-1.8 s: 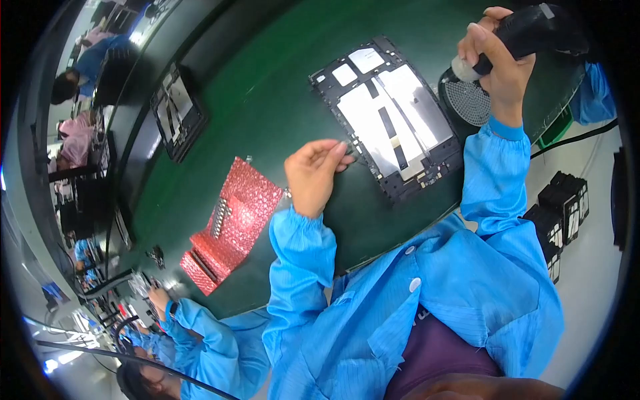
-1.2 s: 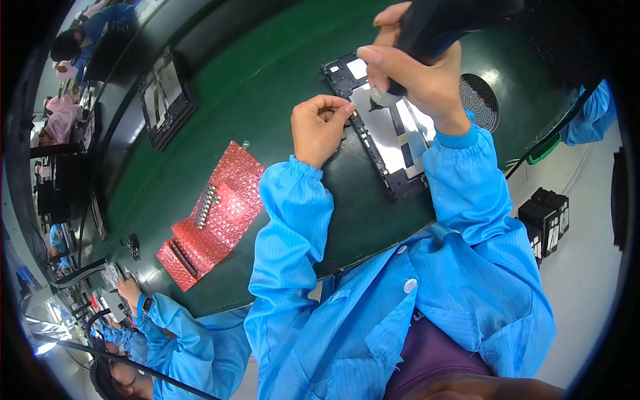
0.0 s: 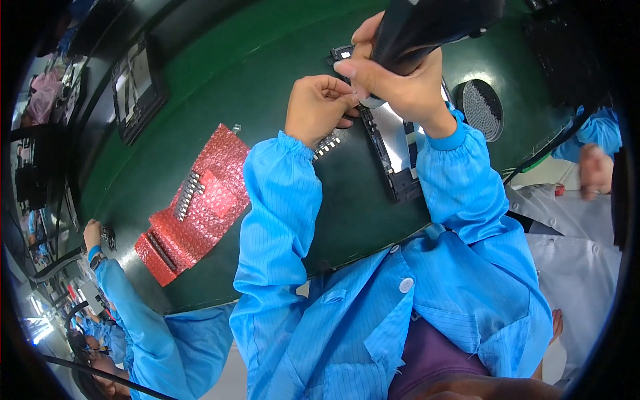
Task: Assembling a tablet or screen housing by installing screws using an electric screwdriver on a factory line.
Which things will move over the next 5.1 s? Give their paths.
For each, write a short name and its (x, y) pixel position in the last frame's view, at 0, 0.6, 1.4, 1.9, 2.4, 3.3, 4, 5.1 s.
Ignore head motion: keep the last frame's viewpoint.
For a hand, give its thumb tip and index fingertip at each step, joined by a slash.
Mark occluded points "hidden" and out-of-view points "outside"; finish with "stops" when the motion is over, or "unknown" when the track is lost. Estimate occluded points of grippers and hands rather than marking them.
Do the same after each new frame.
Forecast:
black electric screwdriver: (412, 35) (430, 36) (443, 39) (444, 41) (437, 42) (424, 29) (388, 29) (453, 57)
black tablet housing with silver panel: (390, 135) (390, 135) (390, 135) (390, 135) (390, 135) (390, 135) (390, 135) (396, 106)
left hand: (356, 97)/(354, 95) (361, 125)/(358, 104) (356, 123)/(355, 113) stops
right hand: (346, 65)/(356, 37) (361, 65)/(375, 27) (360, 67)/(376, 28) (359, 68)/(375, 28) (351, 71)/(364, 29) (354, 46)/(366, 16) (333, 49)/(346, 24) (463, 42)/(481, 21)

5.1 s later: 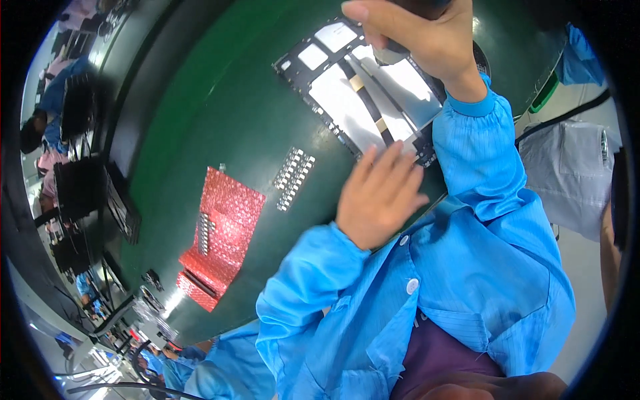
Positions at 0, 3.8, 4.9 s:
black electric screwdriver: (410, 15) outside outside
black tablet housing with silver panel: (362, 95) (150, 105) (150, 105)

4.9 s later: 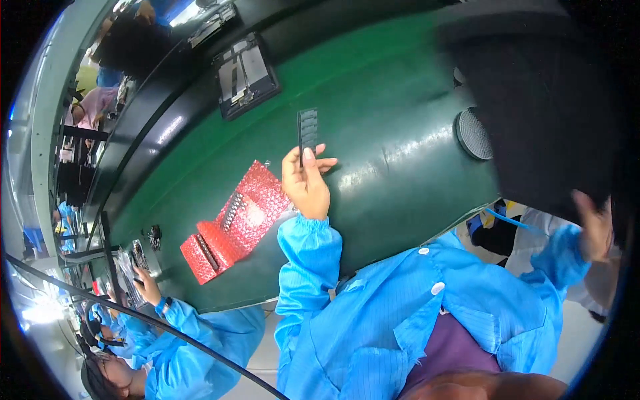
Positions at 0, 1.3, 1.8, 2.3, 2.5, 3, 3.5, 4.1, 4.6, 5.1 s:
black electric screwdriver: (458, 52) (458, 52) (458, 52) (469, 57) (478, 60) (508, 90) (499, 121) (513, 87) (503, 83) (500, 81)
black tablet housing with silver panel and foam backing: (535, 110) (399, 134) (396, 129) stops
narrow strip of metal brackets: (308, 135) (334, 122) (318, 140) (310, 162) (302, 138) (301, 141) (295, 143) (305, 137) stops
left hand: (313, 147)/(311, 140) (337, 138)/(338, 131) (319, 158)/(316, 149) (290, 171)/(291, 160) (288, 155)/(286, 142) (287, 160)/(276, 154) (282, 161)/(273, 159) (296, 159)/(291, 158) (384, 157)/(383, 152) (338, 163)/(337, 155)
right hand: (557, 195)/(572, 172) (442, 135)/(451, 122) (455, 124)/(470, 100) (454, 37)/(462, 27) (465, 45)/(473, 37) (476, 105)/(478, 85) (459, 133)/(465, 103) (483, 81)/(491, 77) (474, 80)/(480, 75) (473, 90)/(483, 79)

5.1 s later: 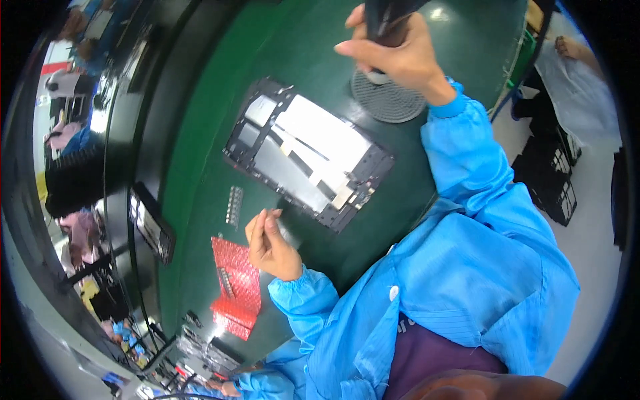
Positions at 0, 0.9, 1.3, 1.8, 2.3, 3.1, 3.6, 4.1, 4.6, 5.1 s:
black electric screwdriver: (386, 22) (423, 11) (431, 49) (303, 94) (297, 100) (318, 95) (425, 8) (418, 14) (411, 13) (371, 74)
left hand: (272, 215)/(266, 209) (311, 203)/(304, 199) (328, 208)/(310, 205) (357, 199)/(324, 177) (360, 198)/(327, 175) (360, 198)/(326, 178) (353, 202)/(319, 183) (350, 204)/(314, 187) (350, 204)/(316, 187) (354, 195)/(338, 179)
right hand: (355, 61)/(361, 33) (436, 20)/outside (378, 87)/(366, 43) (260, 193)/(238, 166) (257, 193)/(240, 159) (269, 197)/(231, 150) (366, 42)/(372, 16) (367, 41)/(377, 9) (359, 47)/(367, 22) (292, 184)/(274, 148)

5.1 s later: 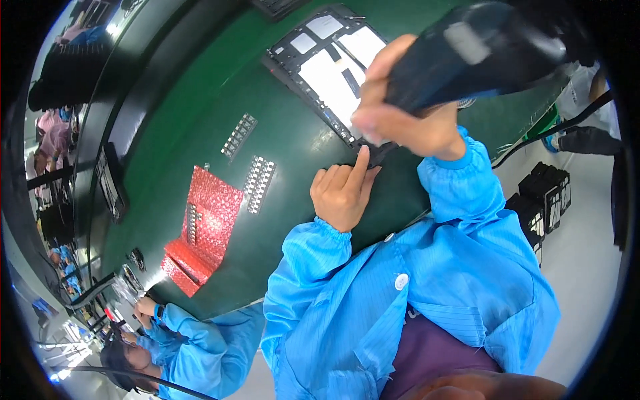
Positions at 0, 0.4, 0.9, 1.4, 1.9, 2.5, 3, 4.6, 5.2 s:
black electric screwdriver: (460, 60) (409, 60) (405, 80) (421, 90) (508, 50) (501, 37) (480, 20) outside outside
wide strip of metal clips: (259, 182) (259, 182) (259, 182) (266, 179) (272, 176) (267, 183) (284, 174) hidden hidden
left hand: (370, 169)/(365, 146) (376, 169)/(370, 147) (377, 170)/(371, 148) (285, 165)/(283, 154) (268, 196)/(250, 189) (257, 197)/(250, 199) (282, 183)/(281, 177) (305, 87)/(300, 86) (309, 102)/(301, 101)
right hand: (362, 113)/(374, 65) (328, 122)/(333, 85) (332, 134)/(336, 103) (341, 135)/(346, 97) (437, 57)/(448, 18) (466, 24)/(480, 17) (446, 15)/(454, 11) (298, 43)/(308, 3) (277, 36)/outside

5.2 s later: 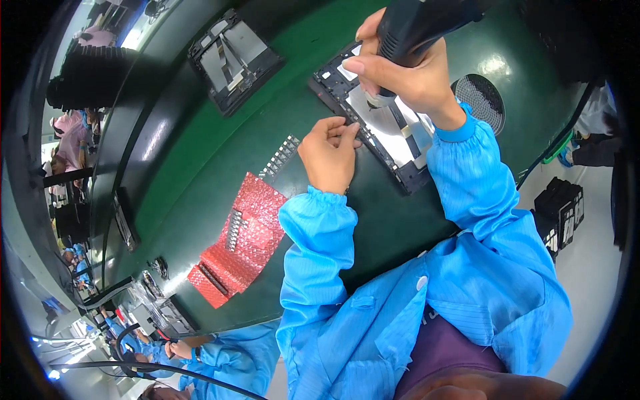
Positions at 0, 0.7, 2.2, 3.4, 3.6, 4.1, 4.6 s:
black electric screwdriver: (412, 32) (396, 34) (372, 42) (510, 50) (506, 46) (499, 44) (486, 51)
left hand: (353, 126)/(344, 124) (333, 122)/(329, 118) (350, 111)/(332, 104) (346, 114)/(327, 91) (345, 113)/(327, 90) (351, 172)/(344, 159) (428, 215)/(421, 183)
right hand: (349, 68)/(361, 34) (342, 69)/(352, 40) (322, 84)/(330, 56) (471, 46)/(481, 35) (468, 43)/(477, 32) (463, 45)/(471, 36) (424, 69)/(439, 33)

